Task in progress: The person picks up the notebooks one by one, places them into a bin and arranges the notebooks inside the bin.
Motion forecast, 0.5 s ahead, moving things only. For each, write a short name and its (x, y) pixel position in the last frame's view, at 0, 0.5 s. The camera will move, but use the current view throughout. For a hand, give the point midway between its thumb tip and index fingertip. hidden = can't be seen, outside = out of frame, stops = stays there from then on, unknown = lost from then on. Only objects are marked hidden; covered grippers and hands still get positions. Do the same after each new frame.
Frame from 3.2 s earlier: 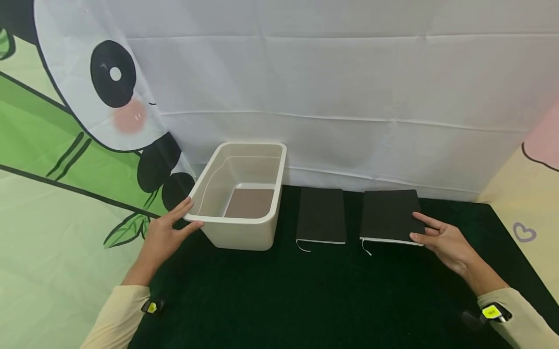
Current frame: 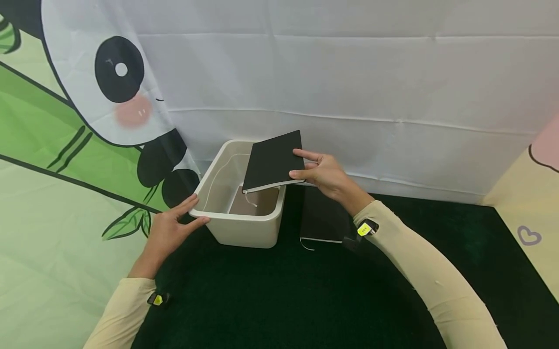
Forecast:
black notebook with white ribbon: (273, 162) (260, 163)
right hand: (285, 163) (267, 163)

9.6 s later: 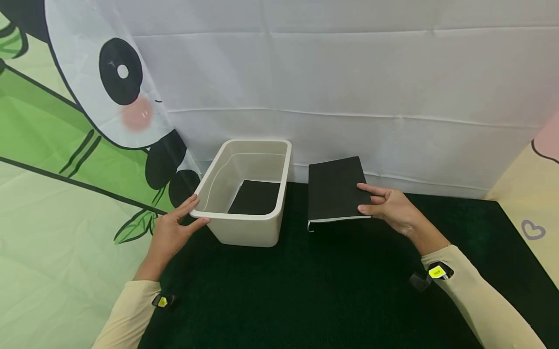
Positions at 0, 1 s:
black notebook with white ribbon: (337, 190) (319, 159)
right hand: (350, 198) (334, 163)

